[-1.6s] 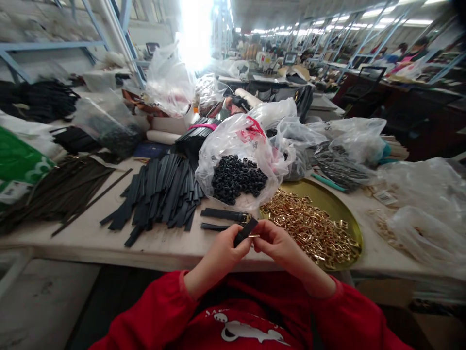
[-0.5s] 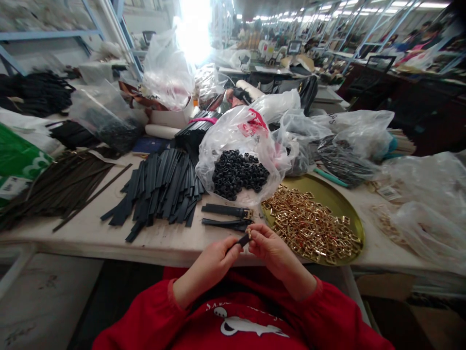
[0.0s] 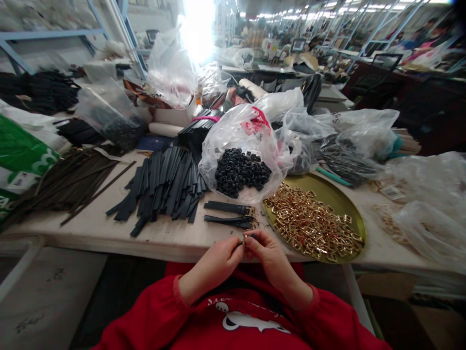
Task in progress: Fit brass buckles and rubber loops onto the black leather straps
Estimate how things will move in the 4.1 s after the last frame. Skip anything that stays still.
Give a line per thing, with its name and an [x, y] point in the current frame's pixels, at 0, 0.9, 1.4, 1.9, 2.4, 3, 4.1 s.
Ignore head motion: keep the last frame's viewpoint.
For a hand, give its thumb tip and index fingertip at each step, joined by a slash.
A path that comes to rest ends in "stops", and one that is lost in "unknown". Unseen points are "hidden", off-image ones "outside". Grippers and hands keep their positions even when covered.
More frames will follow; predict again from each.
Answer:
black leather strap: [241, 245] [243, 239] [245, 238] [245, 244] [239, 216] [233, 219] [235, 228]
black rubber loop: hidden hidden hidden hidden [249, 183] [244, 197] [240, 225]
left hand: [244, 246]/[246, 257] [243, 242]/[243, 248] [241, 244]/[241, 252] [244, 248]/[236, 257] [235, 217]/[236, 220] [227, 209]/[227, 214] [240, 228]/[243, 231]
right hand: [248, 237]/[247, 235] [251, 229]/[245, 237] [246, 238]/[246, 241] [242, 246]/[246, 249] [250, 185]/[248, 184] [243, 194]/[238, 193] [243, 222]/[238, 222]

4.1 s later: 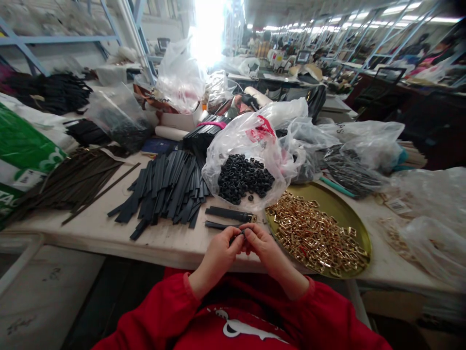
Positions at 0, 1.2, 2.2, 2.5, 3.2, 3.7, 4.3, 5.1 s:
black leather strap: [237, 236] [244, 251] [247, 269] [248, 270] [222, 230] stops
black leather strap: hidden hidden hidden hidden hidden [202, 198] [231, 220] [237, 230]
black rubber loop: [243, 233] [247, 249] [250, 269] [250, 269] hidden hidden hidden hidden
black rubber loop: hidden hidden hidden hidden hidden hidden [249, 201] [247, 225]
left hand: [243, 237]/[245, 239] [246, 253]/[245, 250] [250, 271]/[251, 268] [248, 269]/[250, 269] [204, 201]/[204, 201] [209, 213]/[207, 216] [225, 228]/[227, 233] [234, 227]/[237, 240]
right hand: [246, 230]/[240, 229] [248, 239]/[249, 239] [254, 261]/[251, 266] [252, 263]/[250, 267] [235, 225]/[237, 216] [232, 228]/[229, 223] [249, 204]/[245, 203] [250, 222]/[246, 222]

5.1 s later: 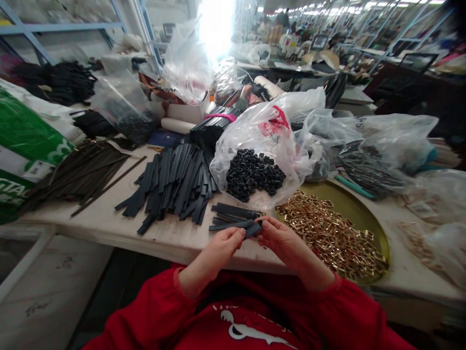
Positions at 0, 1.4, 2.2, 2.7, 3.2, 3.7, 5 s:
black leather strap: [248, 230] [260, 233] [248, 238] [252, 247] [257, 249] [255, 255] [263, 256]
brass buckle: hidden hidden [260, 251] [263, 242] [255, 249] [253, 258] [259, 264]
left hand: [245, 227]/[248, 241] [258, 239]/[256, 248] [254, 245]/[252, 247] [253, 252]/[253, 261] [255, 255]/[255, 262] [255, 259]/[251, 271] [260, 263]/[255, 273]
right hand: [262, 223]/[257, 222] [300, 221]/[297, 223] [257, 265]/[261, 266] [267, 244]/[265, 238] [260, 250]/[263, 250] [263, 255]/[262, 256] [262, 260]/[268, 258]

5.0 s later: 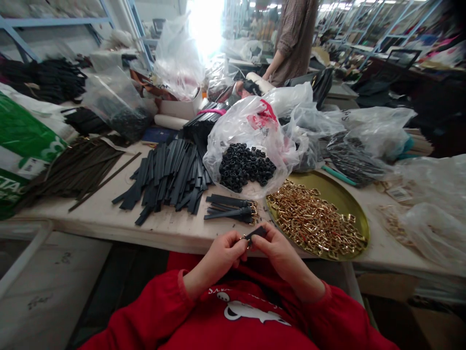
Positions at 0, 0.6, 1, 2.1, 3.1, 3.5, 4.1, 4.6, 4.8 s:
black leather strap: [251, 235] [246, 225] [236, 208] [238, 229] [247, 238] [247, 239] [247, 236] [244, 239] [245, 242]
brass buckle: [248, 242] [241, 225] hidden hidden hidden hidden hidden hidden hidden
black rubber loop: hidden hidden [260, 181] [244, 232] [247, 238] [246, 239] [244, 237] [247, 238] [246, 242]
left hand: [248, 241]/[244, 250] [247, 231]/[248, 222] [236, 207]/[235, 211] [243, 231]/[236, 226] [247, 239]/[245, 239] [249, 246]/[248, 240] [246, 243]/[246, 239] [247, 243]/[243, 255] [246, 247]/[243, 259]
right hand: [250, 238]/[256, 237] [251, 214]/[249, 220] [260, 181]/[259, 183] [246, 229]/[240, 228] [251, 235]/[248, 235] [250, 234]/[249, 234] [248, 236]/[247, 237] [252, 234]/[249, 236] [250, 239]/[247, 240]

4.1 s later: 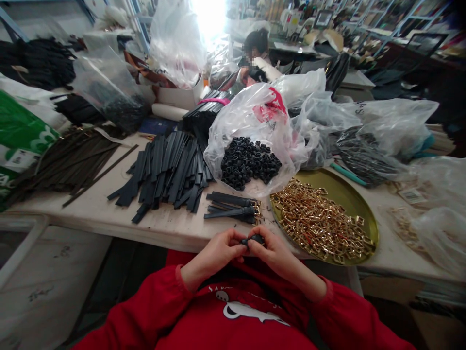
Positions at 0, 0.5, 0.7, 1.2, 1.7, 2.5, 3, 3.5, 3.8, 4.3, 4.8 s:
black leather strap: [249, 240] [246, 243] [247, 247] [245, 246] [223, 210] [220, 213] hidden hidden hidden hidden hidden
black leather strap: hidden hidden hidden hidden hidden [195, 196] [174, 180] [221, 231] [222, 251] [242, 224] [248, 233]
black rubber loop: hidden hidden hidden hidden hidden hidden hidden hidden [254, 177] [248, 219] [248, 233]
left hand: [248, 249]/[248, 243] [249, 249]/[245, 261] [248, 252]/[244, 266] [247, 251]/[245, 265] [204, 189]/[200, 188] [196, 183]/[191, 181] [183, 175]/[181, 170] [234, 207]/[237, 200] [241, 228]/[246, 218] [242, 228]/[246, 237] [245, 238]/[250, 226]
right hand: [250, 241]/[249, 242] [254, 238]/[251, 240] [252, 245]/[249, 245] [251, 248]/[246, 245] [239, 206]/[239, 199] [238, 215]/[234, 208] [258, 186]/[255, 180] [251, 174]/[250, 173] [252, 178]/[254, 179] [253, 219]/[248, 214] [248, 234]/[247, 227]

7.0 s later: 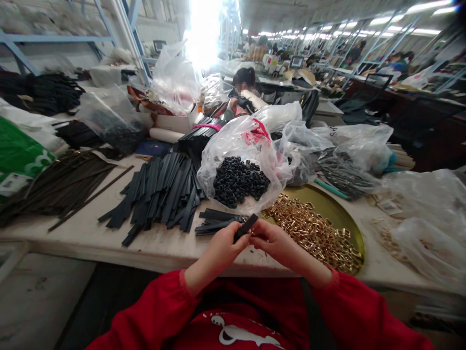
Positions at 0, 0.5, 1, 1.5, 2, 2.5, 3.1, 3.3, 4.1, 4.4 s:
black leather strap: [244, 228] [236, 232] [238, 250] [242, 250] [241, 248] [244, 254] [241, 252] [231, 240] [225, 227] [228, 240]
brass buckle: [252, 233] [245, 238] [241, 247] [237, 255] [237, 255] [238, 259] [233, 253] hidden hidden hidden
black rubber loop: hidden hidden hidden hidden hidden hidden hidden hidden [235, 222] [235, 236]
left hand: [248, 237]/[246, 237] [241, 240]/[241, 243] [240, 255]/[242, 264] [239, 258]/[235, 268] [239, 256]/[236, 266] [239, 263]/[237, 274] [240, 259]/[228, 268] [231, 242]/[230, 240] [225, 227]/[228, 229] [229, 242]/[233, 247]
right hand: [250, 240]/[246, 234] [242, 249]/[239, 233] [246, 247]/[246, 243] [241, 254]/[240, 257] [243, 248]/[241, 255] [242, 257]/[241, 262] [237, 256]/[240, 258] [236, 235]/[233, 237] [237, 223]/[232, 221] [239, 235]/[233, 231]

